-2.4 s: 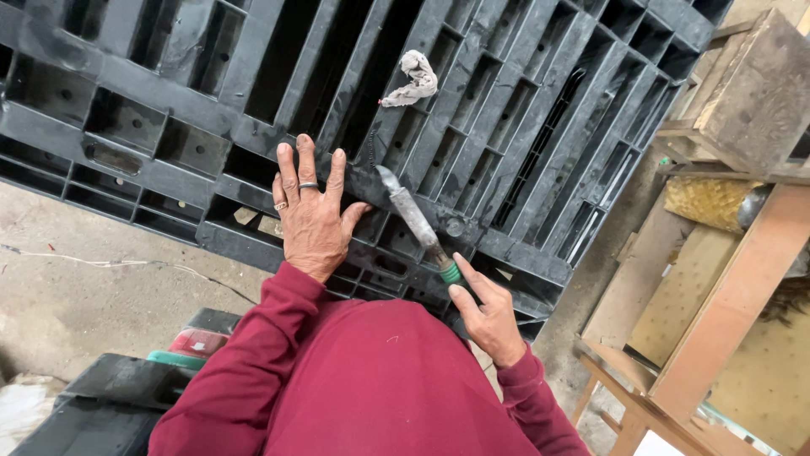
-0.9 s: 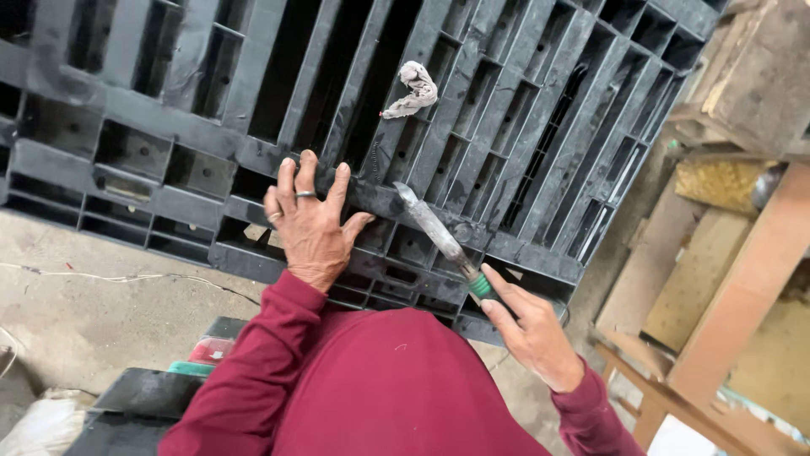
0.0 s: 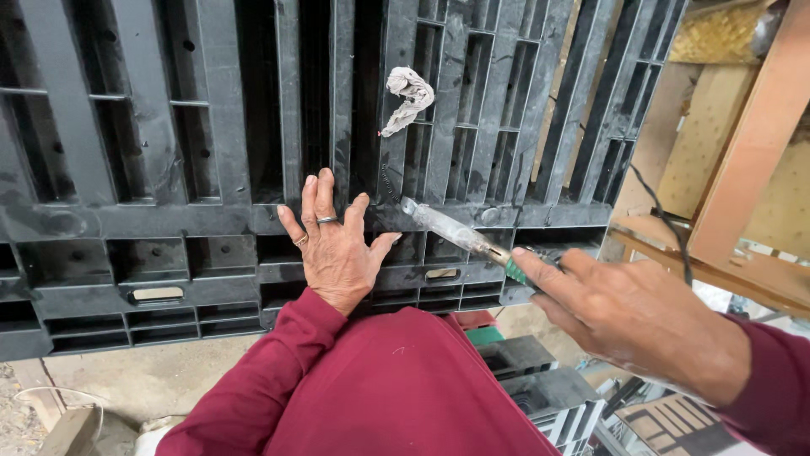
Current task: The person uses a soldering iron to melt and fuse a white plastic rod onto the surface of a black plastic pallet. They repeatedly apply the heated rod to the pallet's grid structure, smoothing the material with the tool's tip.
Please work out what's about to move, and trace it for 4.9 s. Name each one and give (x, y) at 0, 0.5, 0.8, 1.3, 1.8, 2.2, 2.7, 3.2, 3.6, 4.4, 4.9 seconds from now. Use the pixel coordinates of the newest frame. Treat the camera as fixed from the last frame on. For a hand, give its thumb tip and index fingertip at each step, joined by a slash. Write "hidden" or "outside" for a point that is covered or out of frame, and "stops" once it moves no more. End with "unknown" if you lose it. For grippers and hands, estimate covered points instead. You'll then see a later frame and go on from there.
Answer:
soldering iron with green and black handle: (494, 252) (497, 255) (493, 278) (463, 294) (460, 288) (462, 285) (465, 278) (462, 267) (462, 266) (464, 264) (462, 259)
left hand: (394, 239)/(363, 200) (395, 236)/(364, 198) (395, 237)/(362, 197) (440, 325)/(414, 331) (473, 310)/(483, 323) (473, 305)/(481, 314) (478, 294)/(484, 304) (476, 286)/(481, 298) (477, 285)/(489, 296) (480, 288)/(490, 299) (476, 280)/(486, 288)
right hand: (542, 310)/(515, 248) (549, 311)/(524, 253) (506, 343)/(499, 293) (493, 326)/(468, 322) (493, 315)/(467, 297) (496, 312)/(472, 291) (496, 322)/(473, 282) (493, 311)/(471, 271) (493, 309)/(469, 271) (497, 308)/(473, 274) (493, 302)/(471, 264)

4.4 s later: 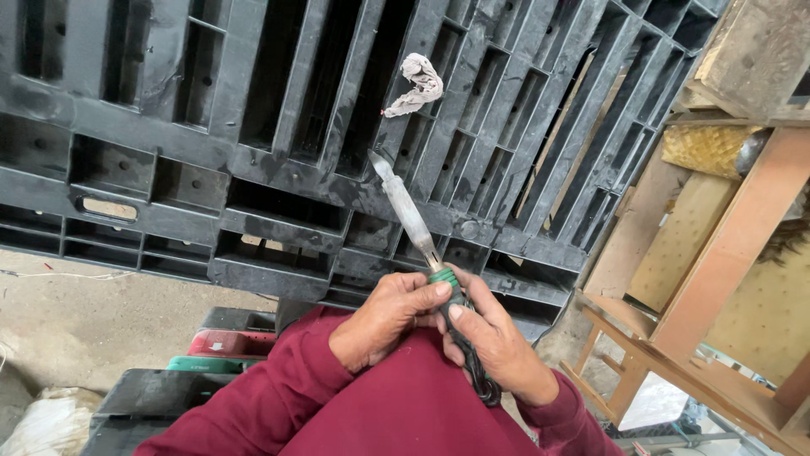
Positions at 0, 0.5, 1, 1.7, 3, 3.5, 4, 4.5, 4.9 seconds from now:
soldering iron with green and black handle: (433, 260) (432, 254) (433, 248) (462, 229) (465, 242) (466, 220) (476, 228) (481, 248) (477, 261)
crumpled white rag: (421, 85) (421, 85) (421, 85) (421, 85) (434, 97) (344, 173) (346, 176) (377, 156) (359, 163)
left hand: (442, 286)/(450, 302) (441, 277)/(449, 291) (444, 273)/(449, 284) (477, 249)/(484, 266) (417, 101)/(426, 95) (348, 171)/(354, 152) (337, 189)/(352, 146) (376, 167)/(378, 140) (380, 120)/(384, 118)
right hand: (455, 309)/(440, 274) (452, 300)/(440, 262) (455, 293)/(442, 256) (493, 271)/(483, 229) (493, 286)/(487, 233) (488, 263)/(489, 208) (510, 264)/(497, 215) (515, 287)/(502, 237) (506, 307)/(500, 256)

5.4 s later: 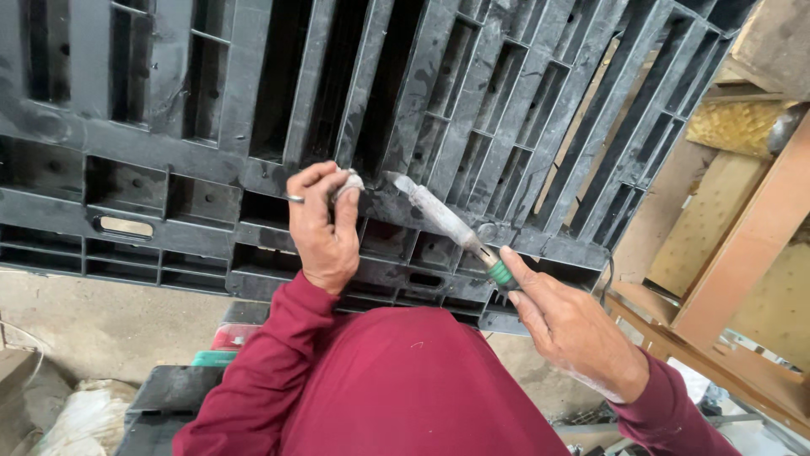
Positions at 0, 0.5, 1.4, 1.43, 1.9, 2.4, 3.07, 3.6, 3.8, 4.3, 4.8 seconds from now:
soldering iron with green and black handle: (486, 256) (489, 232) (493, 264) (493, 264) (490, 256) (486, 242) (497, 260) (491, 257) (494, 263) (489, 244) (490, 260)
right hand: (514, 302)/(506, 244) (525, 273)/(513, 220) (524, 309)/(513, 254) (523, 307)/(512, 253) (520, 301)/(510, 244) (516, 285)/(507, 230) (528, 300)/(514, 244) (525, 297)/(511, 242) (527, 301)/(513, 247) (528, 280)/(511, 230) (529, 297)/(512, 244)

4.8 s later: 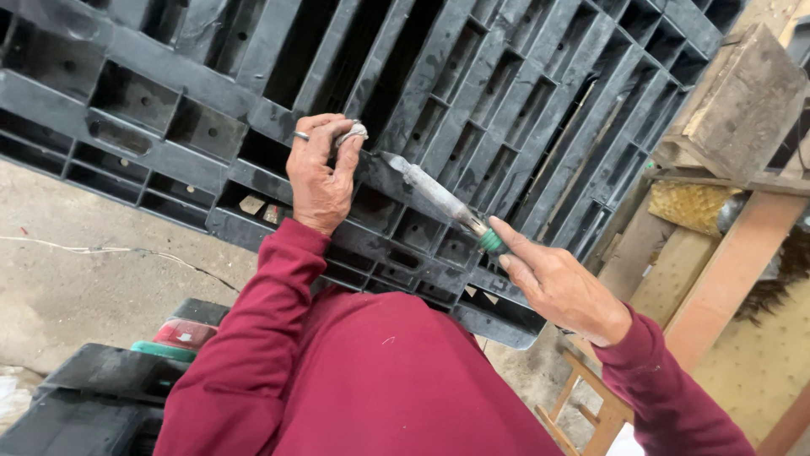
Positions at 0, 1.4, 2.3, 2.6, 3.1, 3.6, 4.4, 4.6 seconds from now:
soldering iron with green and black handle: (475, 227) (473, 260) (442, 272) (443, 266) (434, 250) (482, 228) (525, 182) (527, 184)
crumpled white rag: (354, 133) hidden (417, 98) (412, 101) (441, 75) (433, 93) (436, 178) (436, 184)
left hand: (358, 136)/(351, 126) (369, 176)/(393, 164) (414, 110)/(426, 83) (412, 112)/(424, 86) (434, 87)/(456, 56) (424, 102)/(434, 79) (432, 192)/(439, 165) (432, 202)/(442, 175)
right hand: (507, 263)/(496, 214) (484, 320)/(501, 271) (439, 312)/(443, 292) (444, 307)/(446, 289) (425, 285)/(431, 269) (481, 273)/(499, 242) (545, 232)/(545, 177) (550, 235)/(547, 176)

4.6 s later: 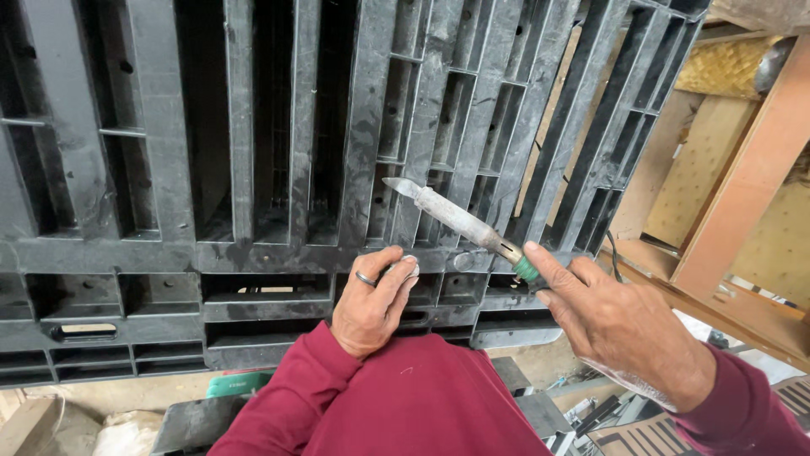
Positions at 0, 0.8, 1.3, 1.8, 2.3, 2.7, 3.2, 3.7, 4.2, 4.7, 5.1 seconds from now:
soldering iron with green and black handle: (508, 251) (508, 268) (504, 263) (510, 267) (513, 255) (500, 238) (510, 262) (513, 251) (521, 253) (514, 260) (514, 265)
right hand: (545, 305)/(528, 242) (539, 320)/(528, 261) (537, 314)/(526, 251) (547, 321)/(530, 255) (552, 311)/(534, 243) (545, 294)/(524, 222) (544, 310)/(533, 253) (545, 296)/(536, 242) (554, 299)/(542, 244) (550, 309)/(537, 253) (562, 319)/(532, 246)

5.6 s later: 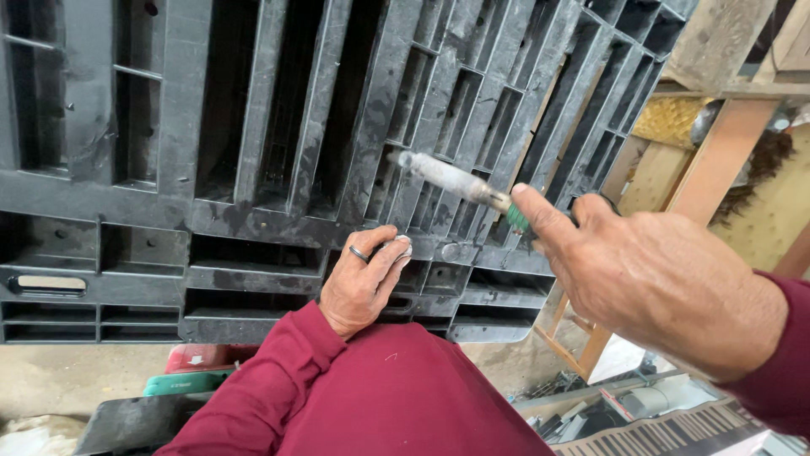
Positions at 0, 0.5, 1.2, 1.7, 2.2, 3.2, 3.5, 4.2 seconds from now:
soldering iron with green and black handle: (497, 201) (509, 230) (508, 255) (508, 245) (508, 242) (497, 266) (500, 258) (495, 260)
crumpled white rag: (404, 246) (397, 244) (383, 236) stops
left hand: (405, 260)/(405, 239) (400, 255)/(398, 238) (388, 243)/(382, 227) stops
right hand: (555, 263)/(528, 183) (557, 284)/(535, 211) (541, 299)/(526, 240) (544, 291)/(528, 230) (546, 289)/(529, 228) (521, 311)/(517, 266) (527, 306)/(522, 253) (525, 306)/(515, 249)

